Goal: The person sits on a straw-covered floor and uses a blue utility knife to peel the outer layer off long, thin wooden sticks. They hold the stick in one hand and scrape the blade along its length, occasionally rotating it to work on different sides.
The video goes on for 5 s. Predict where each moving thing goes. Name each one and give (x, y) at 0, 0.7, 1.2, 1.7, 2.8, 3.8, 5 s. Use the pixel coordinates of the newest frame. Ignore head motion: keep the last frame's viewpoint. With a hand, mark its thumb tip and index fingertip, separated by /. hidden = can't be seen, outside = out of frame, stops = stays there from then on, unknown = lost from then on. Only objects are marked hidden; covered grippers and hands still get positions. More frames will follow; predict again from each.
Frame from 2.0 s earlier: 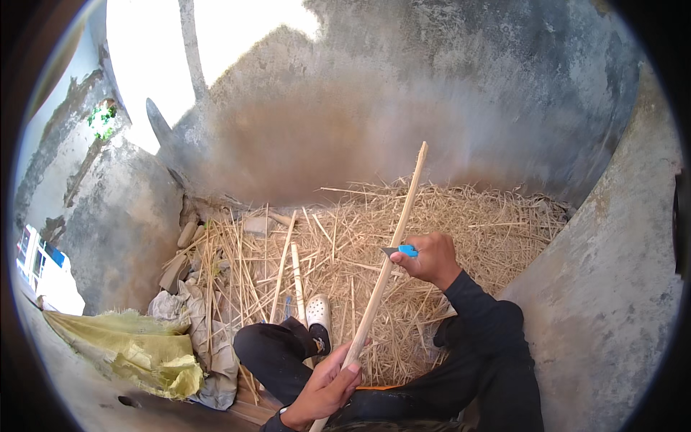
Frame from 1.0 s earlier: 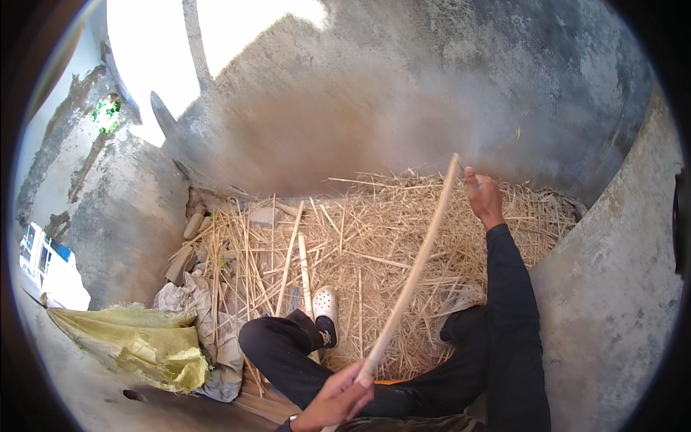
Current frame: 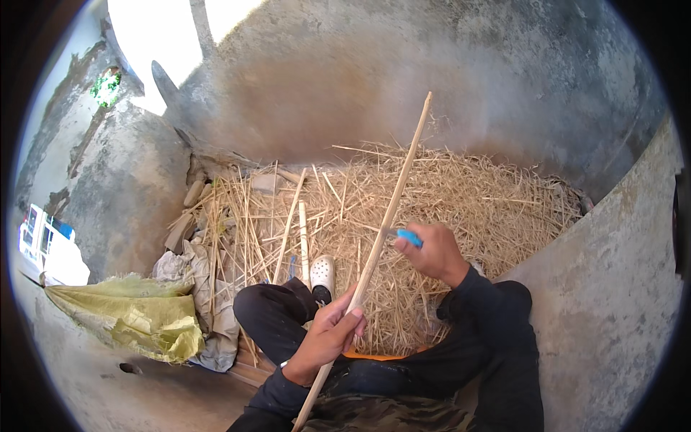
long pale wooden stick: (373, 261) (373, 250) (373, 245) (383, 248) (414, 264) (389, 255) (405, 265)
blue utility knife: (409, 237) (407, 243) (396, 264) (429, 208) (459, 187) (425, 216) (459, 181)
left hand: (360, 309)/(362, 282) (359, 313)/(360, 284) (358, 309)/(359, 278) (369, 327)/(366, 292) (381, 341)/(382, 307) (366, 331)/(365, 299) (366, 354)/(365, 321)
right hand: (392, 247)/(415, 247) (388, 246)/(425, 239) (377, 277)/(412, 258) (408, 213)/(442, 223) (434, 196)/(454, 210) (404, 220)/(432, 227) (442, 178)/(455, 199)

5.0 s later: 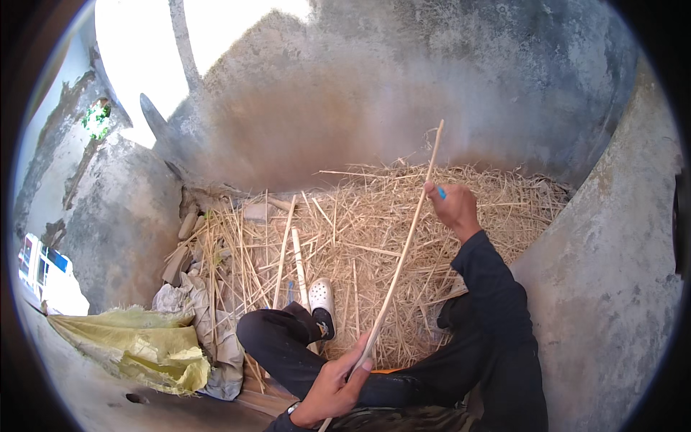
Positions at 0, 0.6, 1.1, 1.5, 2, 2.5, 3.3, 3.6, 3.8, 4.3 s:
long pale wooden stick: (397, 276) (421, 285) (365, 271) (365, 275) (360, 275) (360, 269) (364, 272) (365, 271) (367, 268) (371, 276)
blue utility knife: (441, 192) (480, 165) (382, 287) (385, 278) (389, 260) (387, 276) (392, 262) (391, 259) (384, 281) (392, 256)
left hand: (370, 364)/(365, 333) (377, 386)/(384, 364) (342, 331)/(362, 317) (346, 326)/(366, 322) (347, 322)/(366, 319) (338, 334)/(360, 327) (348, 340)/(362, 328) (351, 334)/(366, 326) (348, 332)/(365, 324) (358, 331)/(371, 322)
right hand: (424, 192)/(439, 210) (465, 155)/(475, 178) (367, 300)/(396, 287) (365, 295)/(397, 281) (370, 275)/(405, 261) (367, 293)/(400, 280) (371, 278)/(402, 264) (370, 276)/(402, 265) (365, 295)/(398, 281) (372, 273)/(402, 258)

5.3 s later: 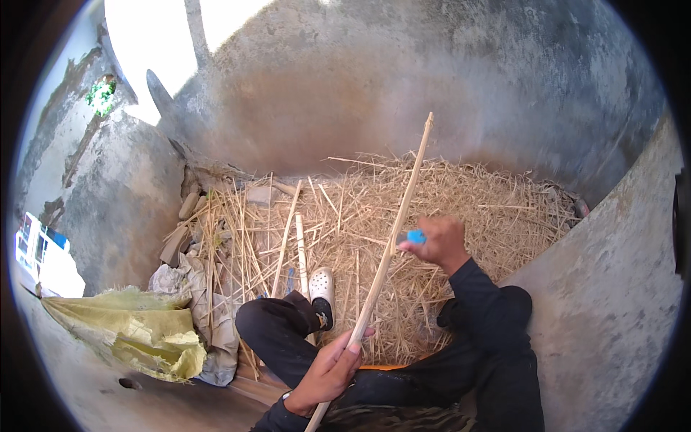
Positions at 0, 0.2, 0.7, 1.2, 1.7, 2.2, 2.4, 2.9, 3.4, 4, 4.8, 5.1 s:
long pale wooden stick: (382, 272) (382, 276) (381, 273) (385, 278) (381, 280) (379, 279) (384, 275) (383, 280) (407, 283) (419, 291) (416, 278) (435, 296)
blue utility knife: (416, 237) (470, 193) (406, 254) (420, 225) (406, 242) (408, 254) (394, 287) (418, 240) (466, 172) (481, 178) (474, 165) (471, 168)
left hand: (362, 348)/(375, 335) (354, 356)/(368, 344) (356, 348)/(369, 333) (361, 355)/(368, 338) (359, 363)/(360, 341) (355, 358)/(352, 331) (357, 359)/(356, 332) (357, 364)/(355, 334) (367, 380)/(370, 354) (372, 383)/(378, 361) (358, 397)/(364, 370) (359, 410)/(365, 384)
right hand: (409, 234)/(436, 231) (449, 182)/(456, 200) (386, 259)/(414, 256) (396, 241)/(420, 245) (397, 239)/(419, 245) (387, 270)/(416, 265) (378, 293)/(409, 280) (397, 252)/(429, 246) (456, 166)/(473, 180) (495, 172)/(505, 189) (461, 155)/(472, 178) (493, 175)/(499, 198)

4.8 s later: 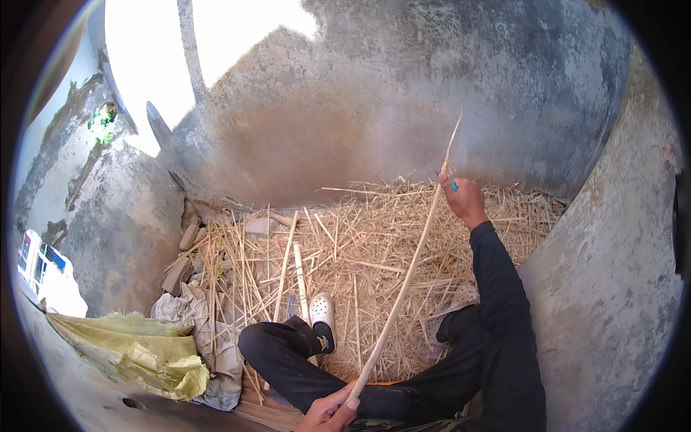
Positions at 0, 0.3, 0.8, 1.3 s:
long pale wooden stick: (404, 292) (423, 306) (374, 276) (410, 303)
blue utility knife: (453, 185) (451, 187) (447, 192) (472, 177)
left hand: (357, 404)/(362, 380) (358, 416)/(363, 393) (338, 383)/(352, 372) (364, 402)/(373, 387)
right hand: (440, 177)/(453, 197) (475, 191)/(485, 213) (437, 184)/(441, 200) (453, 173)/(456, 183)

